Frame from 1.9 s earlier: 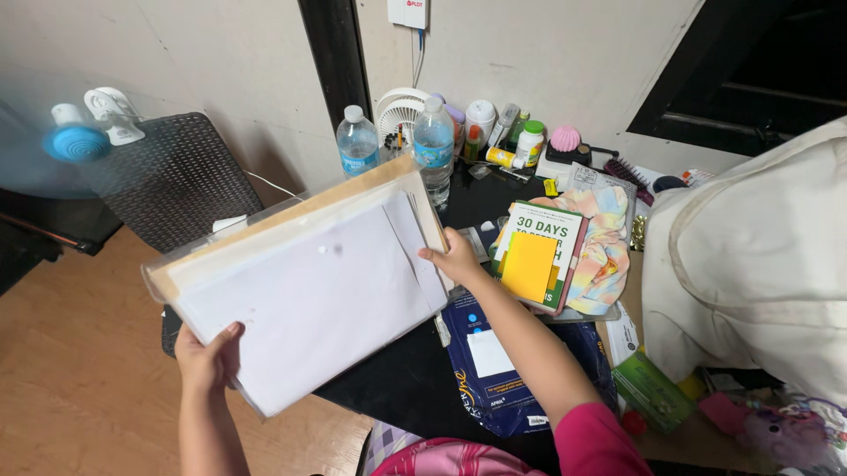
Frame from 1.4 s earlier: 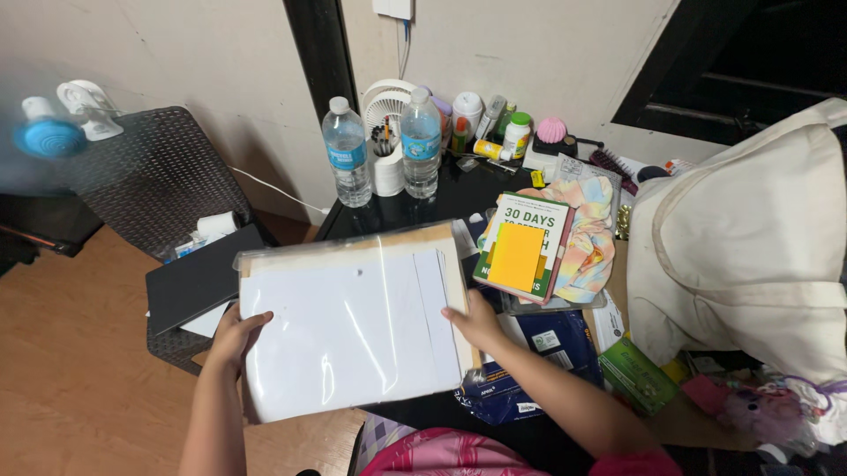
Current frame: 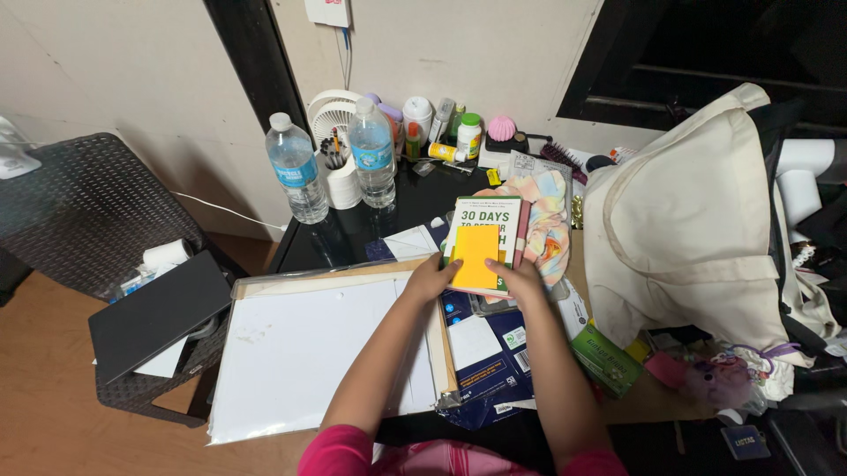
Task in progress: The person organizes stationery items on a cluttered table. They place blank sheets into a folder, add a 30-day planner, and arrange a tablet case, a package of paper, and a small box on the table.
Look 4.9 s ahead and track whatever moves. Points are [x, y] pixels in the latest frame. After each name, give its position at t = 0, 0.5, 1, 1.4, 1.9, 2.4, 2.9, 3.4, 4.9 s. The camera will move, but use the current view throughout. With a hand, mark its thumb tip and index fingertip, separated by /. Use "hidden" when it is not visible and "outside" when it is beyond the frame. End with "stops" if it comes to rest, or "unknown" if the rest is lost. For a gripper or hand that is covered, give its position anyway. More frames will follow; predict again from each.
clear plastic folder with papers: [331, 350] [331, 350] [331, 350] [331, 350] [331, 350] [331, 350] [335, 341] [332, 337] [340, 325]
stack of books with 30 Days cover and yellow notes: [483, 245] [441, 247] [378, 296] [372, 301] [377, 294] [394, 270] [406, 245] [385, 230] [415, 251]
left hand: [460, 262]/[442, 254] [424, 274]/[409, 252] [365, 324]/[347, 282] [383, 323]/[353, 294] [386, 322]/[356, 294] [368, 312]/[360, 292] [330, 291]/[316, 254] [338, 283]/[327, 262] [350, 247]/[342, 252]
right hand: [489, 263]/[493, 253] [456, 281]/[460, 253] [391, 324]/[407, 274] [378, 327]/[414, 273] [386, 325]/[400, 280] [410, 301]/[409, 267] [418, 275]/[416, 246] [392, 257]/[401, 234] [429, 277]/[429, 257]

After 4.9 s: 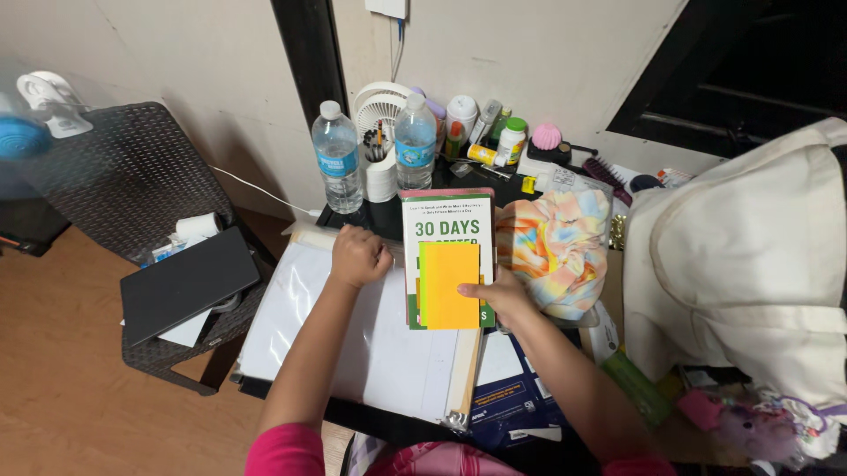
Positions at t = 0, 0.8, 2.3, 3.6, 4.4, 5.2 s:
clear plastic folder with papers: [368, 328] [375, 337] [330, 355] [341, 353] [342, 344] [343, 344]
stack of books with 30 Days cover and yellow notes: [449, 260] [466, 269] [464, 334] [488, 307] [495, 291] [449, 278]
left hand: [386, 249]/[377, 253] [291, 343]/[276, 380] [267, 365]/[240, 356] [412, 331]/[415, 312] [412, 325]/[410, 316] [406, 315]/[394, 311]
right hand: [462, 290]/[462, 268] [474, 297]/[477, 278] [472, 353]/[465, 345] [489, 326]/[495, 310] [493, 311]/[499, 298] [458, 295]/[460, 277]

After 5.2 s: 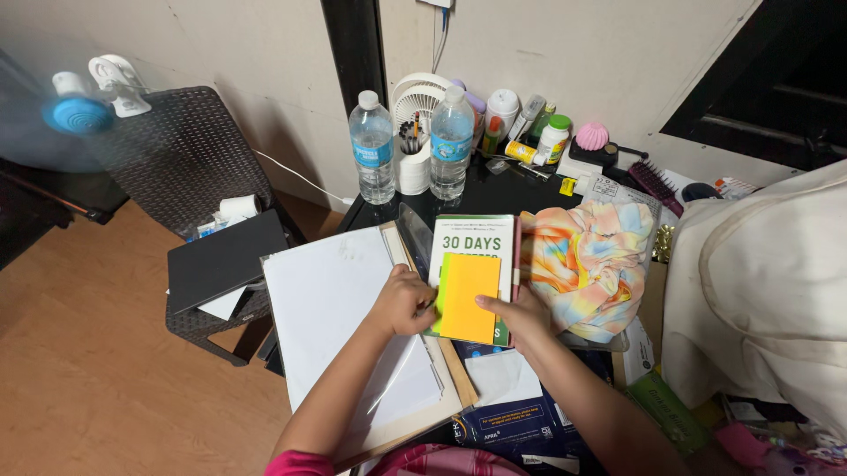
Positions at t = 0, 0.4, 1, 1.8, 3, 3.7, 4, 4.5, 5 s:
stack of books with 30 Days cover and yellow notes: [472, 280] [462, 281] [450, 275] [452, 327] [413, 318] [342, 307] [339, 306] [345, 312] [332, 311]
left hand: [426, 315]/[414, 310] [422, 316]/[411, 314] [419, 315]/[405, 315] [413, 308]/[404, 304] [430, 295]/[410, 306] [437, 290]/[415, 300] [419, 285]/[407, 289] [277, 309]/[270, 298] [284, 306]/[271, 292]
right hand: [480, 300]/[484, 281] [473, 304]/[473, 285] [463, 293]/[464, 281] [469, 342]/[462, 320] [435, 324]/[429, 308] [386, 292]/[372, 289] [388, 292]/[374, 287] [373, 309]/[375, 286] [360, 314]/[362, 285]

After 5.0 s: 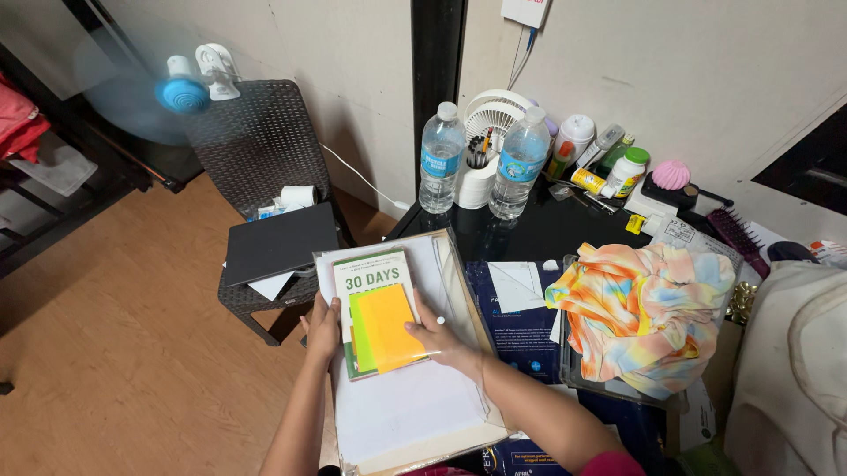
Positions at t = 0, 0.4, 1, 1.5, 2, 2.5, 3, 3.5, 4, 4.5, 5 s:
clear plastic folder with papers: [408, 350] [401, 350] [403, 347] [398, 345] [397, 348] [397, 345] [396, 349] [397, 351] [381, 347] [396, 359] [403, 333]
stack of books with 30 Days cover and yellow notes: [380, 313] [377, 309] [370, 305] [370, 305] [370, 305] [370, 305] [370, 305] [372, 310] [358, 305] [367, 310] [363, 302]
pastel tie-dye cloth: [642, 315] [642, 315] [642, 315] [642, 315] [642, 315] [642, 315] [642, 315] [642, 315] [642, 315] [636, 313] outside
translucent gray tablet case: hidden hidden hidden hidden hidden hidden hidden hidden hidden [604, 362] [616, 348]
left hand: [336, 300]/[325, 285] [350, 301]/[310, 281] [447, 344]/[436, 287] [445, 346]/[432, 294] [446, 347]/[429, 296] [449, 344]/[425, 280] [420, 322]/[411, 267] [347, 324]/[325, 317] [340, 314]/[317, 295] [444, 322]/[435, 270] [561, 367]/[550, 319]
right hand: [408, 322]/[412, 292] [422, 317]/[421, 291] [490, 292]/[496, 291] [446, 320]/[451, 321] [446, 318]/[446, 313] [442, 326]/[441, 318] [443, 322]/[440, 320] [457, 337]/[485, 306] [527, 331]/[546, 304] [662, 290]/[665, 281] outside

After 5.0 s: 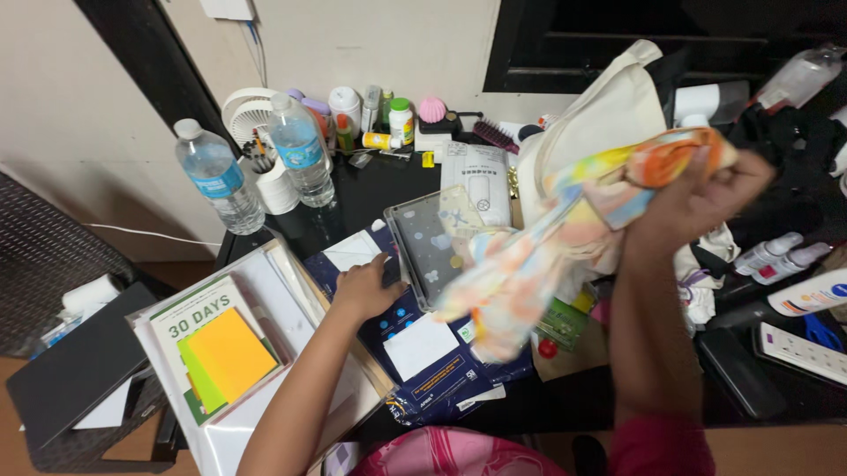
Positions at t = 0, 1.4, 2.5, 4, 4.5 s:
pastel tie-dye cloth: [576, 231] [518, 245] [474, 126] [484, 119] [484, 119]
translucent gray tablet case: [437, 249] [421, 250] [390, 234] [411, 208] [411, 208]
white padded mailer with small box: [475, 182] [475, 182] [475, 182] [489, 173] [434, 158]
left hand: [406, 288]/[384, 256] [386, 269]/[358, 258] [361, 269]/[334, 270] [392, 257]/[388, 255] [399, 259]/[384, 239]
right hand: [707, 148]/[720, 155] [520, 218]/[500, 214] [456, 191]/[449, 163] [506, 180]/[508, 181] [511, 186]/[506, 184]

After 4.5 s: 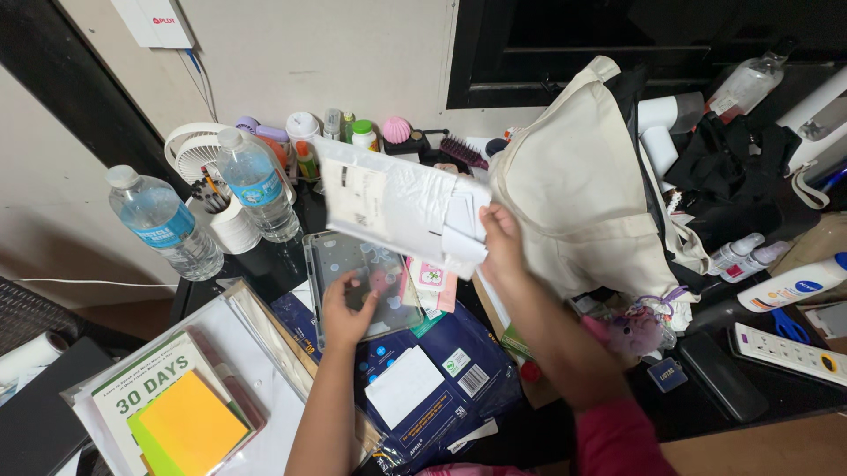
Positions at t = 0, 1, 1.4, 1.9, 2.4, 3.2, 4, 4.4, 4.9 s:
white padded mailer with small box: [401, 206] [335, 267] [334, 268] [332, 269] [335, 271] [351, 262] [350, 264] [347, 265] [356, 265]
pink wet wipes pack: [431, 280] [431, 280] [439, 275] [438, 276] [450, 259] [432, 317] [410, 285] [409, 273] [404, 272]
left hand: [375, 295]/[357, 275] [334, 289]/[342, 275] unknown
right hand: [483, 211]/[479, 209] [417, 290]/[424, 282] [440, 285]/[464, 263] [439, 281]/[439, 273] [465, 263]/[458, 258] [429, 308]/[422, 299] [419, 319]/[408, 293] [413, 303]/[422, 281] [420, 328]/[403, 278]

